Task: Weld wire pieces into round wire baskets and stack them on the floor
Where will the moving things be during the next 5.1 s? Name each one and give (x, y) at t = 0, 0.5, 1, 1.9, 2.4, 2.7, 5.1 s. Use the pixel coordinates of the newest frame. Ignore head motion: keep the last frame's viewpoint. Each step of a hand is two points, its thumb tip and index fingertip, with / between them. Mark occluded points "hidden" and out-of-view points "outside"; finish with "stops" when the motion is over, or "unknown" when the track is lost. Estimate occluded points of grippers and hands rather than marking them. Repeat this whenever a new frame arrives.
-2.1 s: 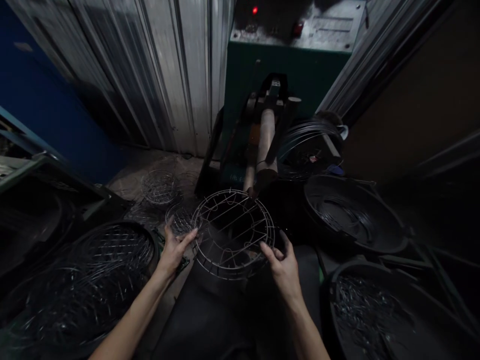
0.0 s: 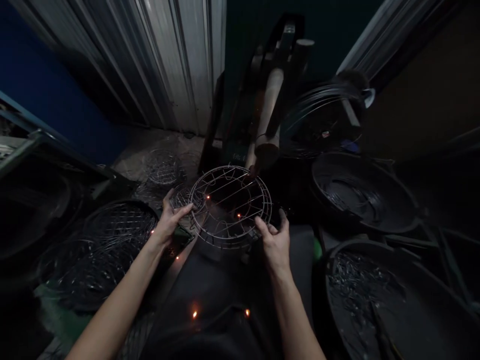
round wire basket with grid bars: (229, 206) (217, 221) (211, 225) (222, 218) (235, 211) (230, 239) (164, 171)
left hand: (192, 204)/(174, 190) (180, 213)/(161, 192) (169, 228)/(164, 209) (185, 289)/(194, 282) (203, 241)/(206, 240) (227, 257)/(239, 235) (134, 137)/(143, 137)
right hand: (257, 216)/(280, 209) (250, 239)/(259, 231) unknown

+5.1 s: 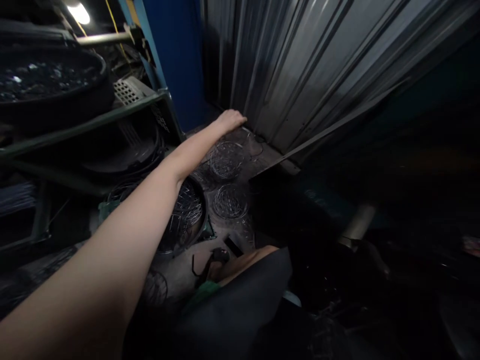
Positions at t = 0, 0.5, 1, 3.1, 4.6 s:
round wire basket frame with open center: hidden hidden (312, 352) outside outside
thin wire ring: hidden hidden hidden outside (311, 359)
left hand: (239, 124)/(244, 127) (203, 169)/(202, 165) (309, 322)/(306, 272) (299, 278)/(296, 260) (309, 299)/(294, 286)

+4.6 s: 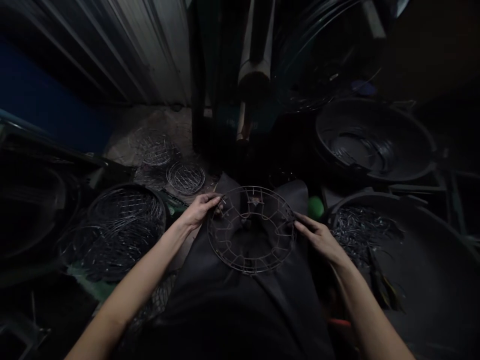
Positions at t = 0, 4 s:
round wire basket frame with open center: (251, 232) (251, 193)
right hand: (294, 221)/(288, 213) (275, 232)/(263, 229)

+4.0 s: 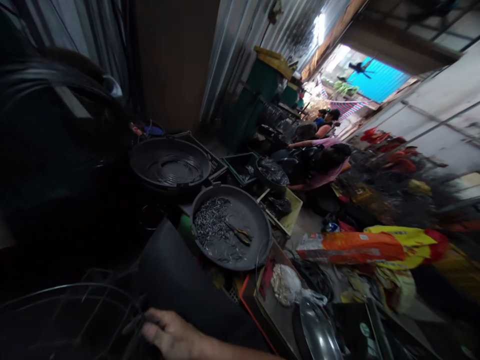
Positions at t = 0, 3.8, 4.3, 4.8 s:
round wire basket frame with open center: (71, 325) hidden (138, 345) (119, 348)
right hand: (141, 329)/(132, 335) (187, 254)/(189, 241) (216, 329)/(210, 306) unknown

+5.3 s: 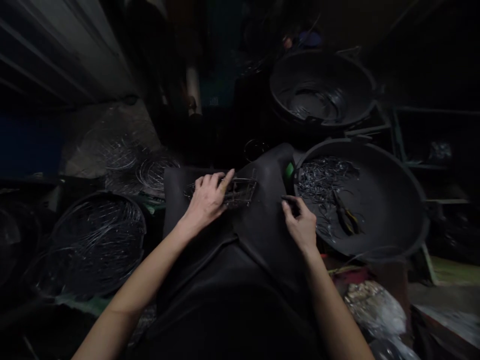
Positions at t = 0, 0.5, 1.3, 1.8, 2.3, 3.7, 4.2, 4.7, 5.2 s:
round wire basket frame with open center: (231, 192) (222, 188) (209, 161) (194, 148) (192, 139) (187, 126) (188, 125) (188, 127) (186, 123)
small bent wire piece: hidden hidden (221, 175) (188, 152) (185, 142) (181, 128) stops
left hand: (222, 201)/(231, 172) (207, 195)/(201, 171) (201, 175)/(192, 148) (189, 165)/(179, 141) (189, 157)/(176, 134) (186, 144)/(175, 121) (187, 144)/(174, 121) (188, 146)/(176, 124) (187, 143)/(174, 119)
right hand: (282, 203)/(281, 199) (318, 169)/(324, 170) (220, 166)/(227, 170) (189, 142)/(195, 148) (186, 135)/(193, 140) (183, 123)/(188, 126) (184, 123)/(189, 126) (183, 127)/(189, 131) (183, 120)/(190, 125)

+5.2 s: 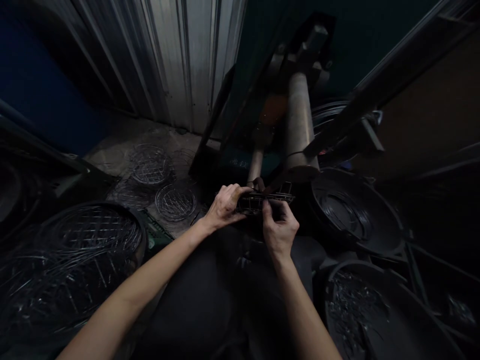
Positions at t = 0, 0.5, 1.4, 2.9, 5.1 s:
round wire basket frame with open center: (262, 201) (263, 209) (262, 259) (265, 219) hidden
left hand: (248, 212)/(250, 191) (244, 217)/(250, 196) (242, 261)/(245, 229) (245, 228)/(251, 206) unknown
right hand: (266, 203)/(265, 206) (330, 257)/(328, 250) (349, 327)/(349, 323) (270, 219)/(267, 223) (331, 316)/(336, 316)

